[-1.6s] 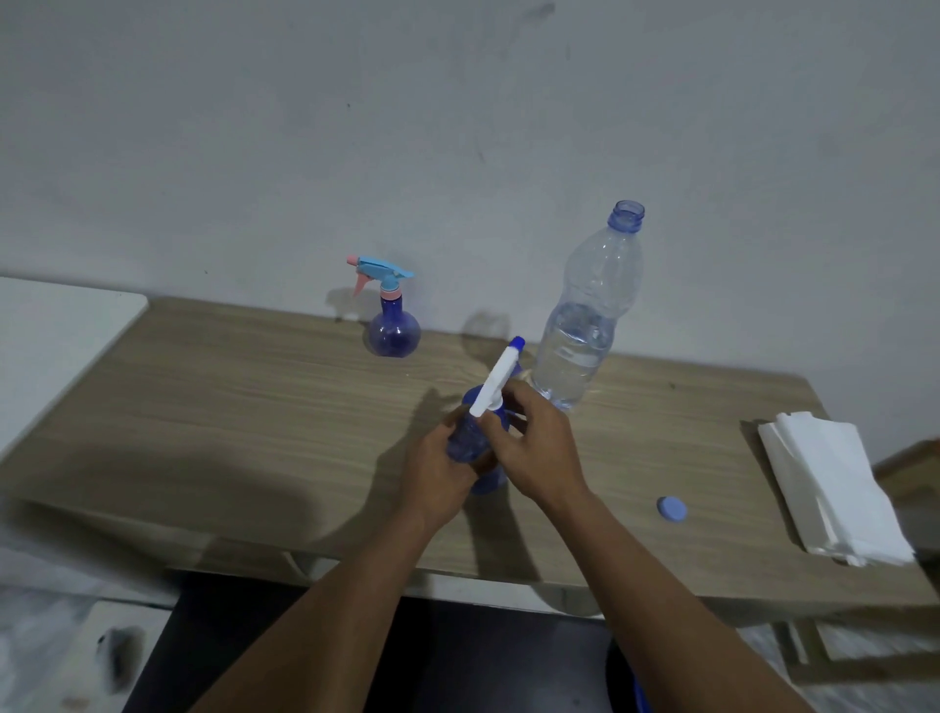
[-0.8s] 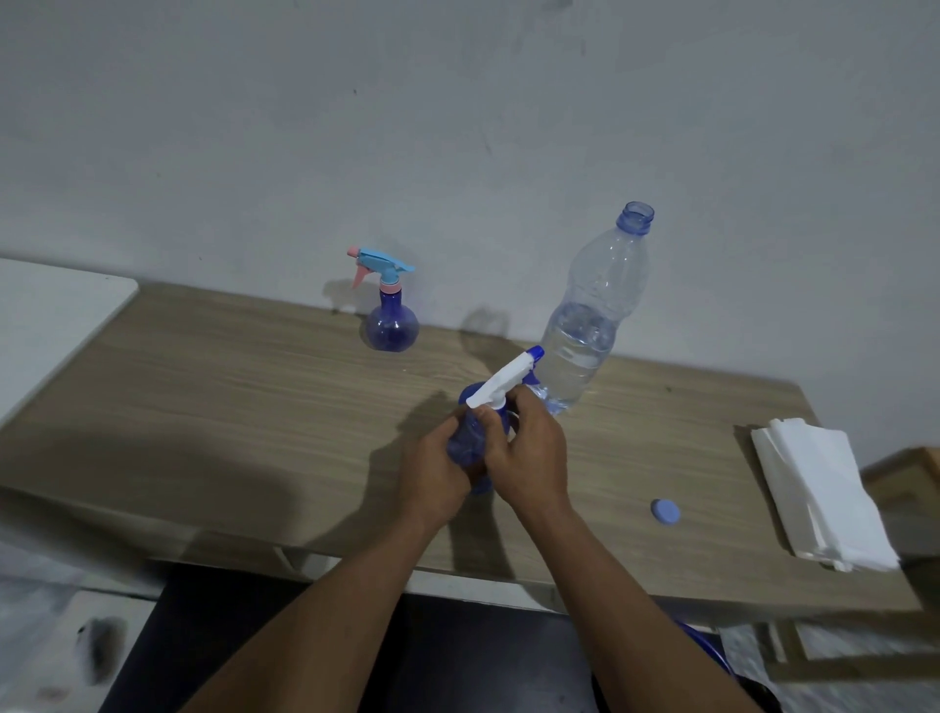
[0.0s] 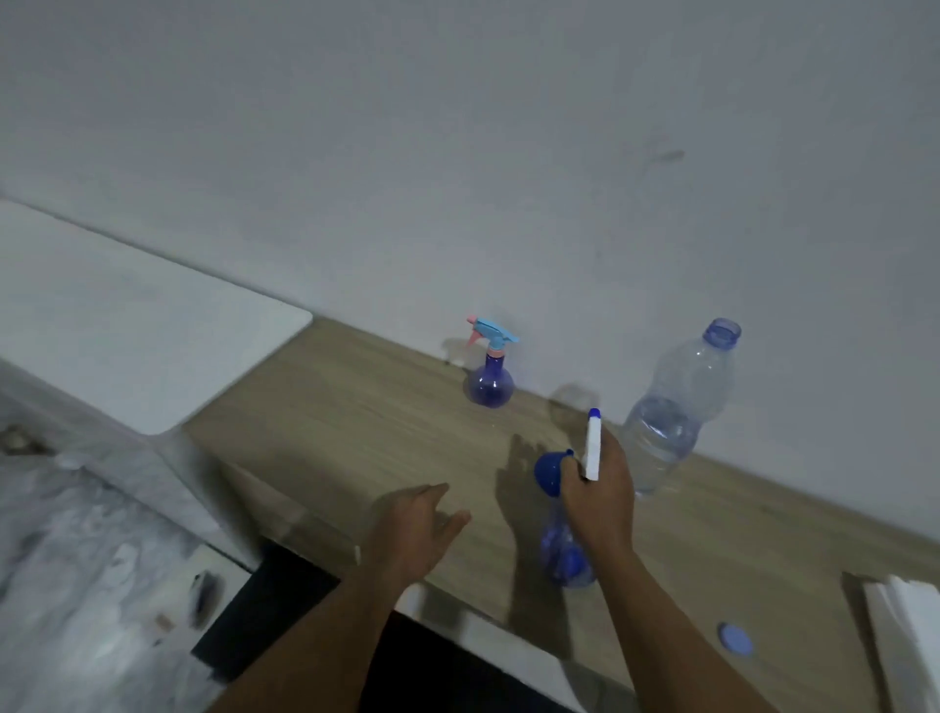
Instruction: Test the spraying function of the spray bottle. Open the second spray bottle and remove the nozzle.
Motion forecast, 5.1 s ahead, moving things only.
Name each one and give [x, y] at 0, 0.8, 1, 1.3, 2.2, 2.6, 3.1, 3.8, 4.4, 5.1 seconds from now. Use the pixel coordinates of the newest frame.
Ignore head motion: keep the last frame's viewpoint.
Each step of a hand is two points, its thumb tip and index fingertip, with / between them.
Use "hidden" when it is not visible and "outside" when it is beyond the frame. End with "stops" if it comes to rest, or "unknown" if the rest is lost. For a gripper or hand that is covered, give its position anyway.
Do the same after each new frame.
tall blue spray bottle: [567, 547] [553, 611] [555, 618] [568, 627] [553, 589] [475, 504] [420, 396] [430, 351] stops
white and blue spray nozzle: [592, 445] [491, 477] [487, 486] [497, 495] [493, 464] [462, 412] [417, 324] [419, 289] stops
round purple spray bottle: [491, 384] [491, 384] [491, 384] [491, 384] [491, 384] [491, 384] [491, 384] [491, 384] [487, 384] [507, 464]
light blue and pink spray nozzle: [492, 332] [492, 332] [492, 332] [492, 332] [492, 332] [492, 332] [492, 332] [492, 332] [477, 323] [490, 394]
left hand: [474, 509]/[447, 486] [371, 484]/[327, 462] [373, 479]/[328, 454] [375, 489]/[329, 465] [432, 567]/[400, 511] [478, 538]/[452, 476] [414, 413]/[412, 377] [421, 353]/[417, 334] [453, 374]/[455, 380] [500, 478]/[508, 448]
right hand: [571, 466]/[578, 455] [463, 504]/[484, 503] [465, 516]/[486, 516] [473, 527]/[494, 532] [494, 480]/[504, 487] [471, 430]/[471, 426] [436, 340]/[426, 325] [431, 297]/[429, 288] [485, 341]/[485, 326] [496, 417]/[500, 404]

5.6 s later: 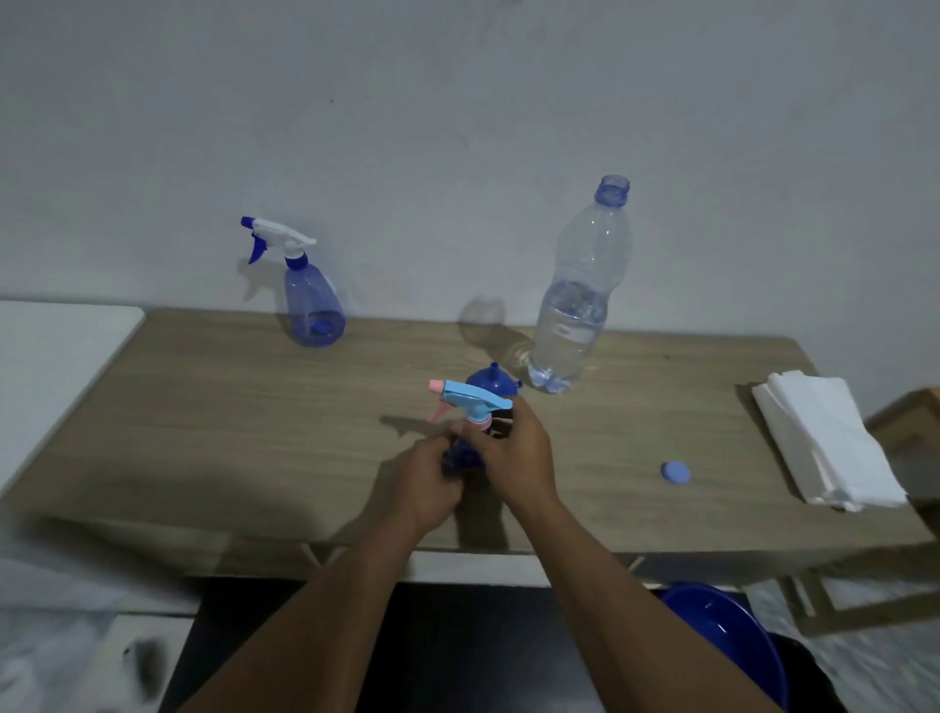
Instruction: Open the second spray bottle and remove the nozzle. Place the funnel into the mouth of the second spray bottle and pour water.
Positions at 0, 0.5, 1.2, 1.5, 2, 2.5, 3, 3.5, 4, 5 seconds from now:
light blue and pink spray nozzle: [472, 398] [470, 402] [476, 407] [477, 407] [478, 403] [487, 356] [564, 366] [540, 437] [542, 453] [542, 453]
blue plastic funnel: [493, 382] [493, 382] [493, 382] [493, 382] [493, 382] [493, 382] [493, 382] [493, 382] [485, 388] [497, 357]
left hand: [459, 478]/[471, 454] [454, 479]/[470, 439] [453, 472]/[472, 430] [462, 476]/[469, 428] [471, 475]/[470, 436] [469, 482]/[466, 437] [470, 486]/[467, 435] [474, 473]/[466, 417] [477, 466]/[472, 415] [468, 473]/[469, 433]
right hand: [462, 424]/[482, 403] [465, 425]/[476, 408] [469, 427]/[469, 408] [470, 429]/[472, 414] [467, 421]/[479, 407] [481, 380]/[496, 337] [559, 391]/[560, 366] [528, 457]/[544, 445] [486, 399]/[500, 370] [489, 374]/[519, 325]

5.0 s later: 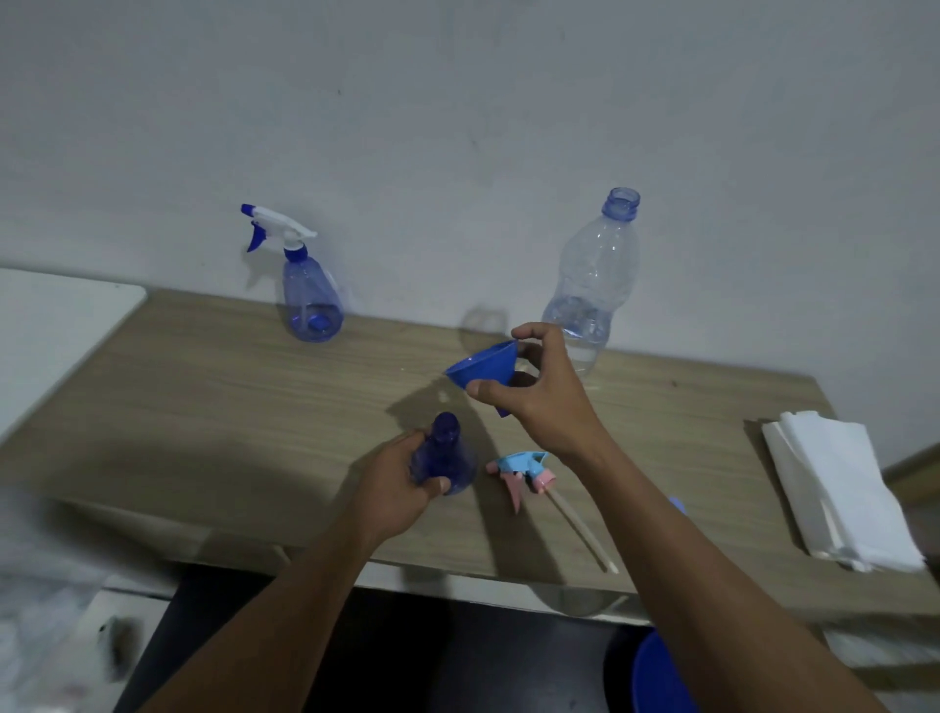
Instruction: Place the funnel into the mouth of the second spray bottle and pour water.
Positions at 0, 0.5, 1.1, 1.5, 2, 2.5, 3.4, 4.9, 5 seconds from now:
round purple spray bottle: [444, 459] [440, 465] [437, 465] [438, 466] [436, 453] [451, 468] [451, 475] [447, 487] [448, 487]
blue plastic funnel: [486, 369] [439, 388] [444, 403] [444, 403] [441, 400] [441, 402] [444, 402] stops
large clear water bottle: [590, 287] [590, 287] [590, 287] [590, 287] [590, 287] [579, 301] [630, 390] [658, 459] [660, 460]
left hand: [445, 488]/[448, 446] [446, 487]/[444, 446] [444, 483]/[442, 440] [440, 483]/[446, 441] [475, 469]/[399, 388] [479, 428]/[417, 365] [476, 435]/[444, 381] stops
right hand: [471, 386]/[510, 337] [435, 435]/[464, 371] [431, 447]/[467, 375] [432, 435]/[458, 380] [531, 337]/[598, 296] [548, 301]/[631, 240] [567, 365]/[548, 247] [568, 449]/[510, 365] [569, 451]/[512, 367]

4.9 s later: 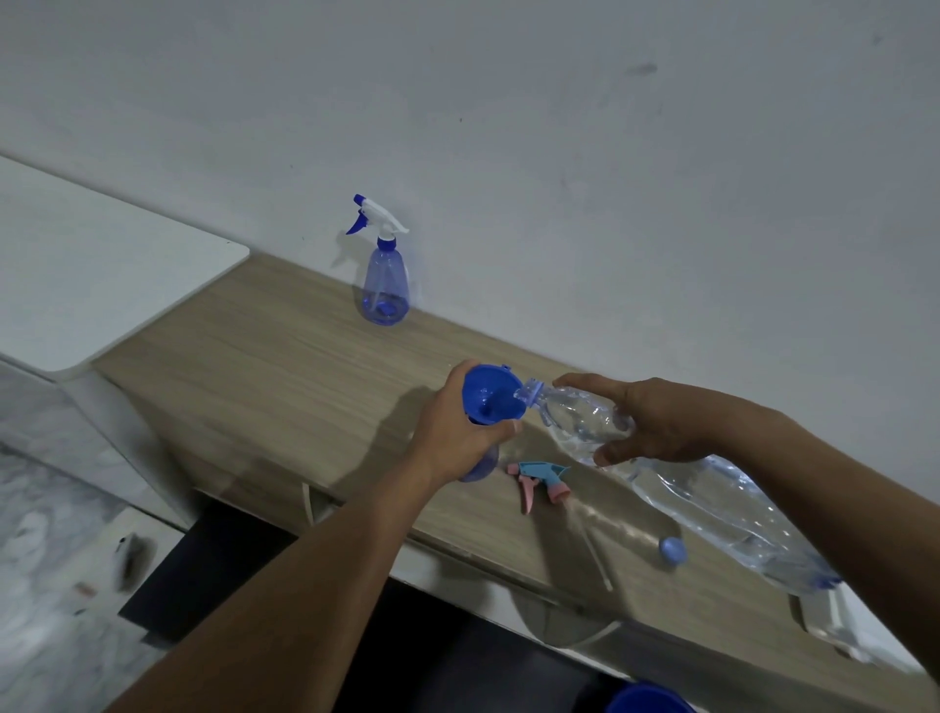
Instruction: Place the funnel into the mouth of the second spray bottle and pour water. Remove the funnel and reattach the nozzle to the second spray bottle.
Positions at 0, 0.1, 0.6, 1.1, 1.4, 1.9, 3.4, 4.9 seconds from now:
round purple spray bottle: [479, 462] [479, 462] [482, 462] [486, 457] [487, 453] [489, 453] [477, 452] [446, 441]
blue plastic funnel: [492, 394] [492, 395] [492, 395] [490, 395] [486, 394] [487, 395] [483, 391] [475, 411]
large clear water bottle: [673, 478] [675, 479] [673, 472] [623, 410] [604, 347] [590, 333] [591, 324] [591, 324]
left hand: [518, 426]/[496, 372] [519, 426]/[497, 372] [523, 427]/[495, 370] [518, 428]/[495, 368] [516, 424]/[487, 366] [516, 425]/[489, 365] [484, 455]/[479, 433] [454, 458]/[452, 434]
right hand: [592, 454]/[557, 370] [594, 456]/[558, 372] [593, 452]/[555, 369] [590, 398]/[595, 307] [583, 342]/[627, 269] [570, 333]/[650, 265] [466, 413]/[485, 350] [512, 452]/[506, 424]

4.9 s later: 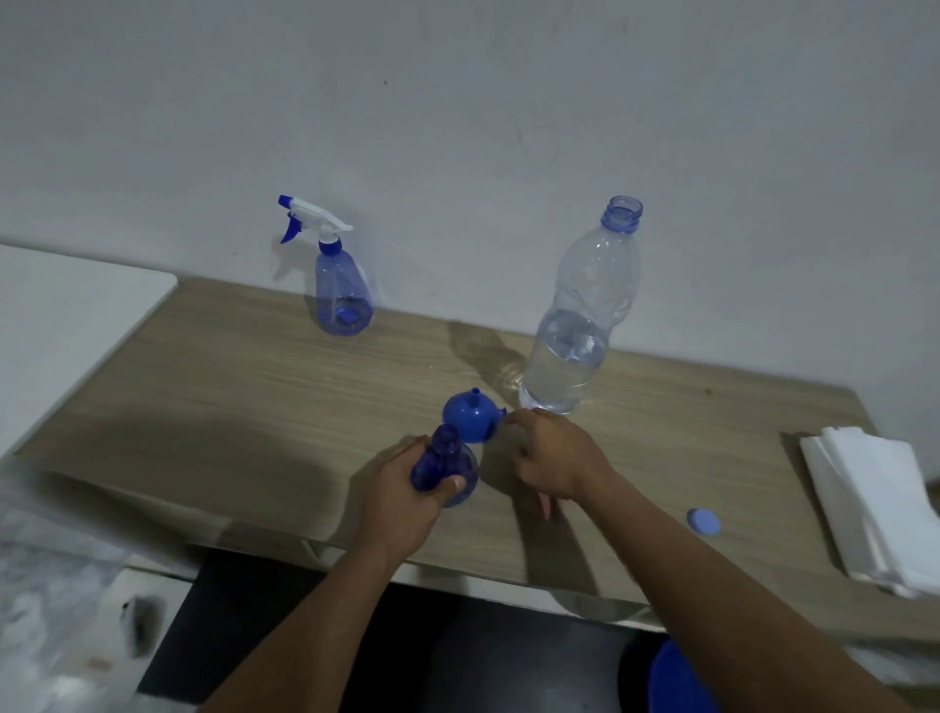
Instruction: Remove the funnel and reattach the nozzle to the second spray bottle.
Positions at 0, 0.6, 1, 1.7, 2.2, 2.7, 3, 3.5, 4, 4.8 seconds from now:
round purple spray bottle: [445, 468] [468, 475] [473, 479] [472, 476] [470, 479] [465, 481] stops
light blue and pink spray nozzle: [546, 503] [572, 409] [533, 314] [474, 416] [462, 423] [474, 416] [484, 418] [485, 420] stops
left hand: [458, 484]/[451, 458] [482, 488]/[476, 454] [484, 492]/[480, 463] [488, 489]/[483, 467] [484, 488]/[478, 463] [474, 496]/[478, 468] [467, 496]/[478, 461] [467, 497]/[478, 463] [466, 496]/[475, 460] [463, 490]/[475, 448]
right hand: [519, 458]/[506, 426] [567, 423]/[570, 403] [531, 336]/[522, 281] [480, 431]/[465, 388] [475, 445]/[464, 418] [453, 446]/[481, 439] [461, 441]/[486, 433] [458, 449]/[480, 438] [459, 444]/[483, 435] [479, 438]/[476, 450]

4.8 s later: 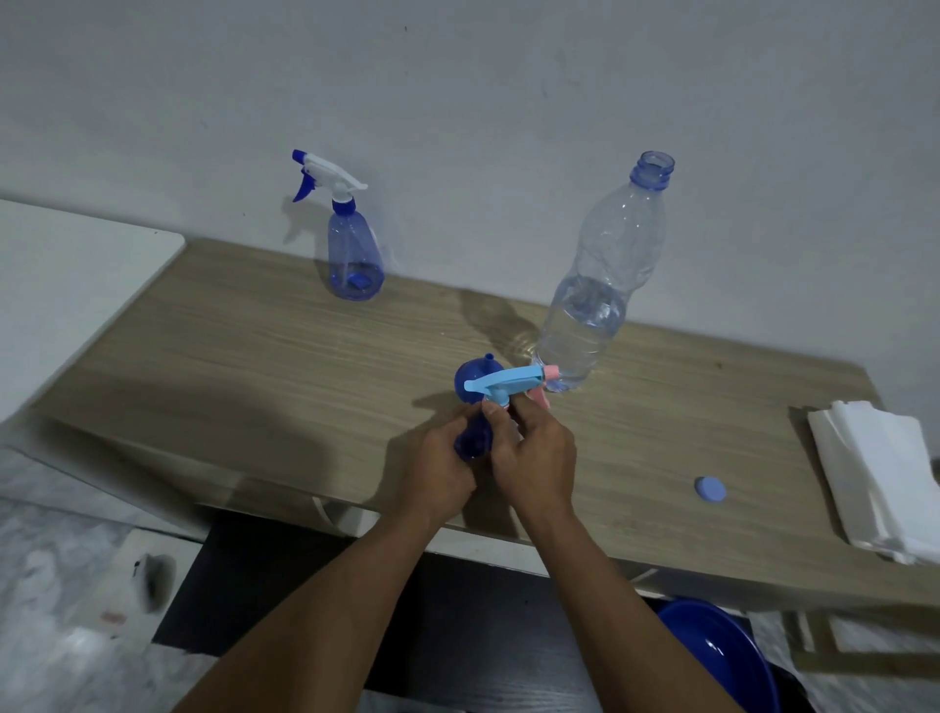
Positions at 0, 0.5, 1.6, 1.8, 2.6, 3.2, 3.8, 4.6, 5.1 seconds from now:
round purple spray bottle: [474, 438] [485, 451] [522, 531] [524, 532] [525, 544] [534, 540] [477, 419] [419, 273] [422, 268]
light blue and pink spray nozzle: [510, 381] [522, 389] [434, 415] [436, 417] [442, 412] [446, 413] [420, 288] [422, 222] [422, 218]
left hand: [477, 451]/[489, 411] [479, 437]/[502, 443] [285, 443]/[249, 408] [287, 445]/[257, 411] [275, 454]/[255, 418] [275, 452]/[257, 417] [403, 456]/[383, 401] [419, 288]/[424, 268] [423, 280]/[416, 268]
right hand: [495, 399]/[491, 411] [490, 407]/[547, 391] [415, 444]/[436, 437] [408, 435]/[436, 438] [416, 433]/[447, 440] [426, 436]/[454, 439] [412, 310]/[413, 321] [430, 231]/[428, 221] [433, 226]/[429, 213]

